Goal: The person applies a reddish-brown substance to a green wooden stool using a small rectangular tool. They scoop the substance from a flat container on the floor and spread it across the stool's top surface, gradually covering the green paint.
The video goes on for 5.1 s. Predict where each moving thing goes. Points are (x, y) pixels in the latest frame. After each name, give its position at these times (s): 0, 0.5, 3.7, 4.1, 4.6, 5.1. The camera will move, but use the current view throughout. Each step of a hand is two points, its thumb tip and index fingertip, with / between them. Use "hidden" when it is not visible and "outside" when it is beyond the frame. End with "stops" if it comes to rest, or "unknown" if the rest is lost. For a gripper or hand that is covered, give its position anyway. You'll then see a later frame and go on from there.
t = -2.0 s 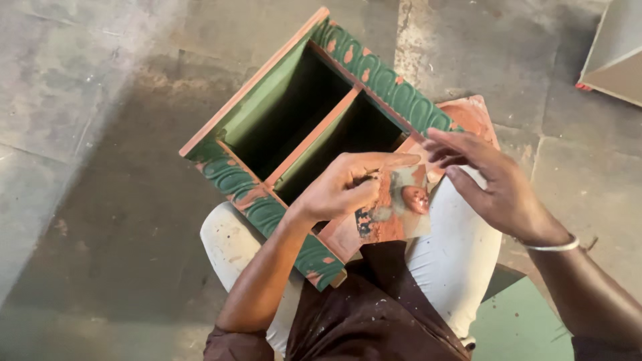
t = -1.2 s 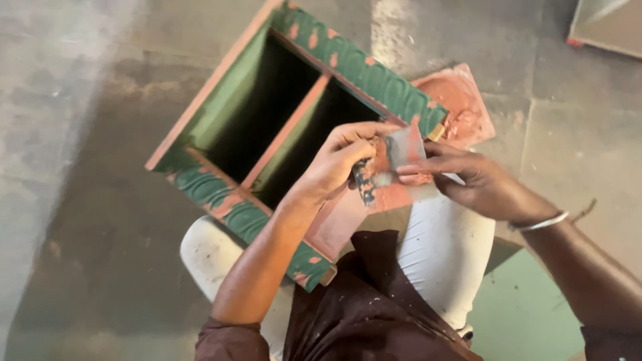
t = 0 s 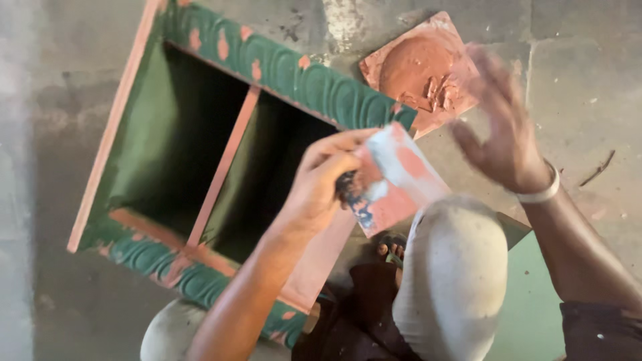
green wooden stool: (231, 165) (231, 165) hidden (275, 134) (252, 128) (167, 182)
rectangular metal putty scraper: (393, 180) (372, 256) (393, 21) (387, 8) outside (172, 45)
left hand: (358, 161)/(383, 137) (337, 233)/(369, 192) unknown
right hand: (458, 126)/(463, 82) (411, 260)/(371, 206) outside/(387, 5) (392, 9)/(372, 13) (355, 2)/(328, 12) (203, 67)/(183, 65)

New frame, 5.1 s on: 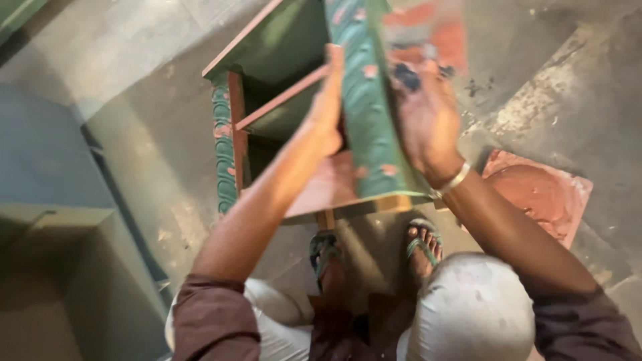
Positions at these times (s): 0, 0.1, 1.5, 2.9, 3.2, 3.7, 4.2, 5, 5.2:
green wooden stool: (316, 105) (311, 119) (306, 143) (345, 151) (339, 153) (340, 174) stops
rectangular metal putty scraper: (425, 42) (368, 38) (447, 200) (497, 84) (477, 98) (453, 94) (494, 166) (535, 238) (529, 243)
left hand: (328, 52)/(373, 75) (248, 57)/(320, 74) (152, 107)/(226, 121) (256, 237)/(293, 198) (254, 234)/(284, 203) (316, 189)/(295, 156) (472, 179)/(459, 126) (557, 212)/(549, 196) (560, 214)/(550, 196)
right hand: (429, 69)/(417, 57) (392, 63)/(378, 56) (451, 213)/(425, 207) (519, 89)/(488, 97) (495, 107)/(478, 107) (505, 130)/(491, 129) unknown

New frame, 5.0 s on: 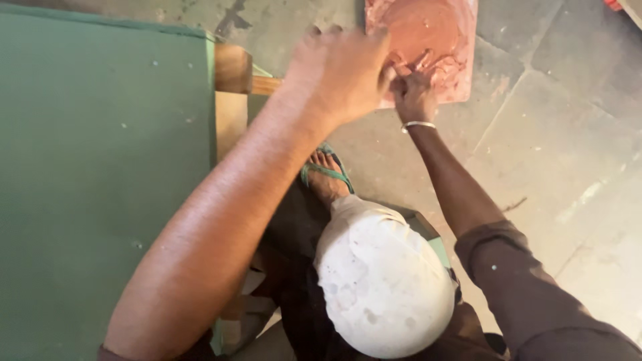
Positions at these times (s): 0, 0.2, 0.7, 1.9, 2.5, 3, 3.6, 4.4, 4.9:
rectangular metal putty scraper: (399, 72) (396, 81) (390, 102) (426, 29) (425, 93) (395, 68) (409, 44) (407, 68) (405, 49)
left hand: (386, 72)/(372, 51) (391, 73)/(373, 52) (383, 72)/(368, 51) (366, 140)/(378, 112) (368, 142)/(379, 113) (372, 115)/(363, 118) (350, 109)/(347, 95) (352, 105)/(351, 94) (346, 106)/(344, 96)
right hand: (399, 88)/(400, 81) (389, 82)/(389, 72) (402, 95)/(400, 83) (445, 28)/(435, 29) (433, 82)/(433, 87) (396, 77)/(394, 70) (415, 72)/(406, 65) (420, 80)/(415, 73) (408, 81)/(402, 74)

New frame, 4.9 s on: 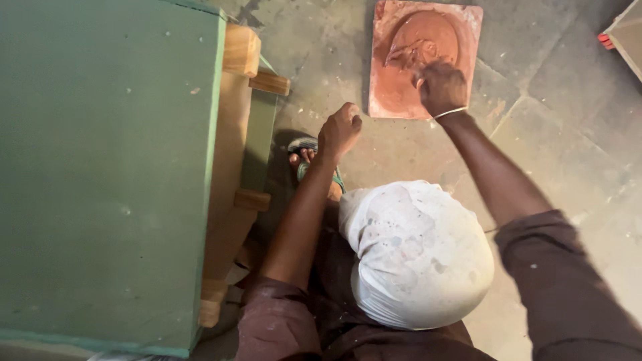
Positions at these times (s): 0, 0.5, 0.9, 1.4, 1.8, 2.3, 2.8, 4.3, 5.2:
rectangular metal putty scraper: (413, 64) (416, 77) (396, 102) (419, 70) (395, 93) (428, 74) (396, 100) (406, 81) (402, 75)
right hand: (417, 94)/(411, 87) (433, 85)/(428, 81) (413, 96)/(403, 90) (427, 85)/(422, 78) (405, 94)/(397, 88) (428, 85)/(424, 79) (404, 95)/(400, 89) (424, 88)/(418, 81) (415, 90)/(408, 83)

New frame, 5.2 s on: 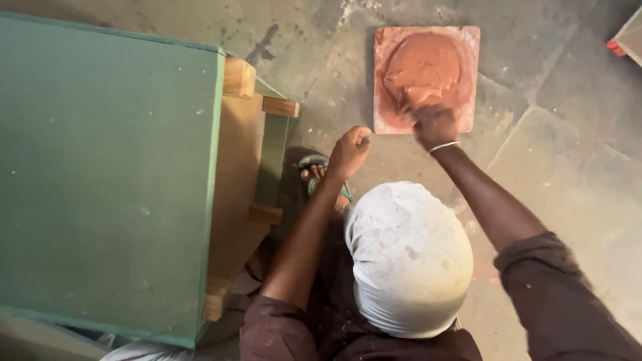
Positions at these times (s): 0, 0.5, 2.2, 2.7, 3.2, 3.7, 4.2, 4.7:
green wooden stool: (110, 180) (110, 180) (110, 180) (73, 194) (80, 269) (54, 310) (66, 289) (43, 295)
rectangular metal putty scraper: (411, 102) (419, 99) (415, 56) outside outside outside outside outside
left hand: (368, 136)/(368, 128) (366, 133)/(366, 125) (373, 99)/(379, 62) (198, 135)/(126, 54) outside outside outside outside
right hand: (423, 117)/(417, 110) (426, 115)/(422, 107) (416, 32)/(418, 20) outside outside outside outside outside

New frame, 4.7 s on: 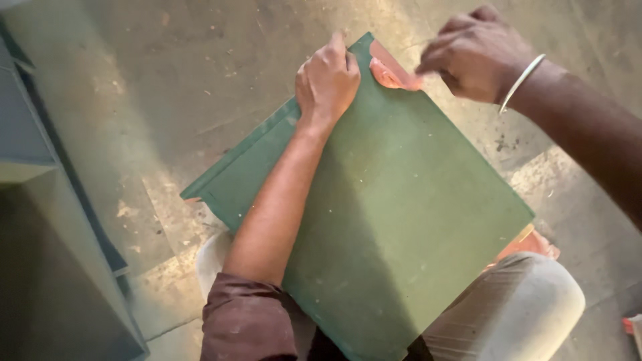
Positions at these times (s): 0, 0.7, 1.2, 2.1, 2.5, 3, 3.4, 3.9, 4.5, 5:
rectangular metal putty scraper: (421, 74) (411, 82) (412, 70) (414, 86) (423, 87) (474, 158) (455, 116) (429, 103) (497, 158) (464, 149)
left hand: (347, 52)/(342, 39) (338, 45)/(337, 25) (335, 41)/(333, 19) (342, 44)/(341, 23) (344, 45)/(344, 24) (342, 41)/(339, 23) (343, 43)/(343, 18) (389, 68)/(390, 33) (409, 82)/(413, 40) (427, 94)/(432, 55)
right hand: (446, 72)/(419, 70) (445, 75)/(410, 78) (433, 71)/(426, 61) (430, 92)/(402, 73) (445, 92)/(426, 73) (481, 156)/(452, 150) (465, 131)/(442, 108) (440, 121)/(418, 100) (502, 168)/(486, 146) (477, 162)/(445, 140)

